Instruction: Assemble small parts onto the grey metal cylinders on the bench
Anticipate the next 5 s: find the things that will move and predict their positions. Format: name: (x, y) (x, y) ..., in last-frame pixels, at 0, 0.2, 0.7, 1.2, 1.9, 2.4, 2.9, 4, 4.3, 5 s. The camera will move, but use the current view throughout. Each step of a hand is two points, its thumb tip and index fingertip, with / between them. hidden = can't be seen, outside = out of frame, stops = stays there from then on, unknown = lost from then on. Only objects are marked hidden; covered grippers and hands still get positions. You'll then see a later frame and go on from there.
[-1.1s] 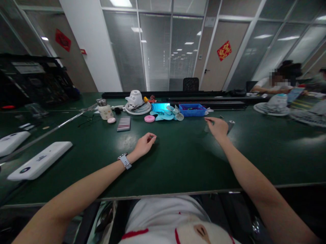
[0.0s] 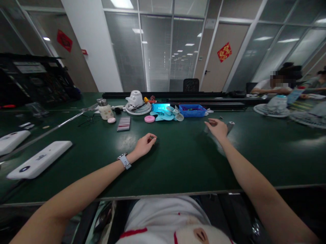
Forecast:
short grey metal cylinder: (207, 127) (208, 128) (167, 144) (180, 132) (208, 127) (208, 127) (208, 127) (208, 127) (208, 127) (167, 144)
small dark screw: hidden hidden hidden (160, 143) (158, 144) (171, 138) (207, 122) hidden hidden hidden
left hand: (156, 139)/(156, 138) (156, 139)/(156, 138) (166, 143)/(167, 140) (159, 143)/(159, 142) (150, 137)/(154, 137) (151, 138)/(154, 138) (151, 139)/(155, 139) (152, 140)/(155, 139) (152, 140)/(155, 140) (167, 142)/(168, 140)
right hand: (206, 123)/(209, 120) (204, 126)/(209, 125) (161, 150)/(160, 142) (177, 134)/(178, 129) (173, 137)/(171, 128) (179, 138)/(171, 137) (212, 123)/(207, 121) (209, 123)/(206, 120) (205, 126)/(208, 125) (163, 150)/(162, 144)

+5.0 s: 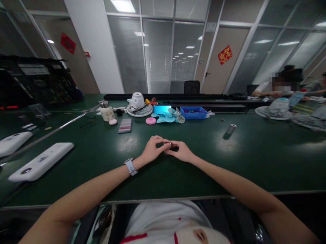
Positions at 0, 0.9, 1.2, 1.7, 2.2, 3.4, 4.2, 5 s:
short grey metal cylinder: (169, 147) (209, 128) (208, 130) (208, 130) (208, 130) (208, 130) (208, 130) (191, 130)
small dark screw: hidden (162, 147) (159, 146) (162, 148) (205, 122) (209, 123) hidden hidden
left hand: (168, 144)/(170, 143) (161, 146)/(162, 146) (155, 136)/(156, 137) (156, 137)/(156, 139) (156, 138)/(156, 140) (157, 139)/(156, 140) (157, 139)/(157, 140) (160, 141)/(160, 139)
right hand: (165, 152)/(164, 146) (205, 127)/(207, 126) (200, 128)/(209, 120) (167, 150)/(160, 149) (208, 124)/(204, 120) (212, 125)/(207, 121) (211, 125)/(207, 122) (187, 132)/(188, 129)

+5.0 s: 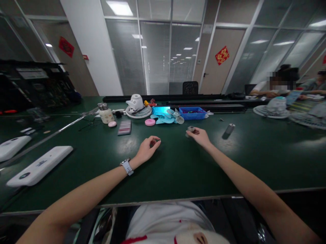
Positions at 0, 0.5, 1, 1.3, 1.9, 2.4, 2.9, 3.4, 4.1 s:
short grey metal cylinder: (190, 131) (166, 148) (166, 148) (182, 134) (209, 130) stops
small dark screw: hidden hidden (166, 142) (162, 146) (160, 147) (162, 149) (209, 122) hidden hidden
left hand: (160, 142)/(160, 140) (167, 145)/(168, 144) (165, 140)/(165, 141) (161, 144)/(161, 145) (152, 139)/(156, 138) (151, 142)/(153, 145) (152, 142)/(155, 146) stops
right hand: (187, 132)/(187, 130) (163, 153)/(163, 148) (162, 155)/(162, 149) (179, 135)/(179, 131) (198, 128)/(210, 117) (165, 151)/(159, 150) (212, 122)/(209, 120) (212, 124)/(209, 122) (206, 128)/(211, 125)

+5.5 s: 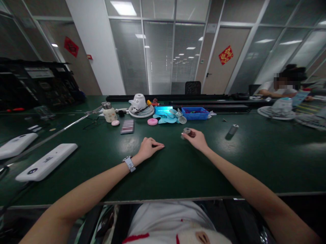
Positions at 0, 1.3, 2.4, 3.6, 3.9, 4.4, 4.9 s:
short grey metal cylinder: (186, 133) (212, 130) (212, 130) (170, 145) (183, 134) (213, 130) (212, 131)
small dark screw: (164, 147) (185, 127) hidden (171, 141) (164, 144) stops
left hand: (163, 146)/(163, 145) (157, 141)/(158, 141) (157, 142)/(158, 140) (171, 141)/(170, 140) (163, 143)/(163, 143) (156, 138)/(159, 138) (155, 139)/(158, 141)
right hand: (183, 135)/(183, 131) (192, 131)/(184, 127) (214, 126)/(210, 122) (167, 151)/(166, 143) (180, 137)/(180, 131) (209, 129)/(216, 125) (166, 150)/(160, 147)

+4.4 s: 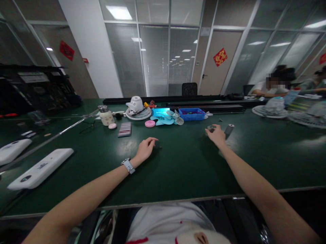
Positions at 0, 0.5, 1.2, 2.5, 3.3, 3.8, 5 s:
short grey metal cylinder: (210, 130) (208, 131) (208, 131) (209, 130) (168, 148) (185, 134) (205, 131)
small dark screw: (160, 147) (161, 148) (206, 121) hidden (169, 144) (162, 144) (164, 149)
left hand: (154, 140)/(157, 140) (152, 141)/(156, 143) (153, 142)/(157, 144) (156, 142)/(159, 143) (167, 145)/(168, 144) (161, 142)/(161, 143) (157, 142)/(158, 143)
right hand: (206, 129)/(212, 125) (164, 152)/(158, 149) (208, 124)/(206, 119) (205, 131)/(208, 131) (165, 154)/(166, 149) (181, 136)/(189, 136) (170, 148)/(163, 149)

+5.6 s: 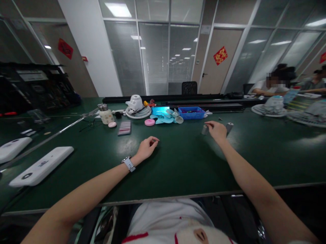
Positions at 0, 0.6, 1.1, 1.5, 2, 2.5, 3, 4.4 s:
short grey metal cylinder: (205, 129) (205, 129) (205, 129) (205, 129) (169, 143) (165, 146) (210, 126) (208, 129)
small dark screw: (205, 124) hidden hidden hidden hidden (165, 138) (161, 141) (206, 123)
left hand: (157, 142)/(158, 141) (157, 142)/(158, 141) (157, 142)/(158, 141) (157, 142)/(158, 141) (163, 142)/(164, 139) (163, 137)/(164, 138) (159, 141)/(161, 140) (157, 140)/(158, 140)
right hand: (209, 125)/(206, 123) (209, 124)/(205, 123) (208, 125)/(205, 124) (202, 127)/(206, 122) (166, 149)/(166, 141) (162, 154)/(162, 146) (205, 127)/(208, 124) (211, 125)/(206, 122)

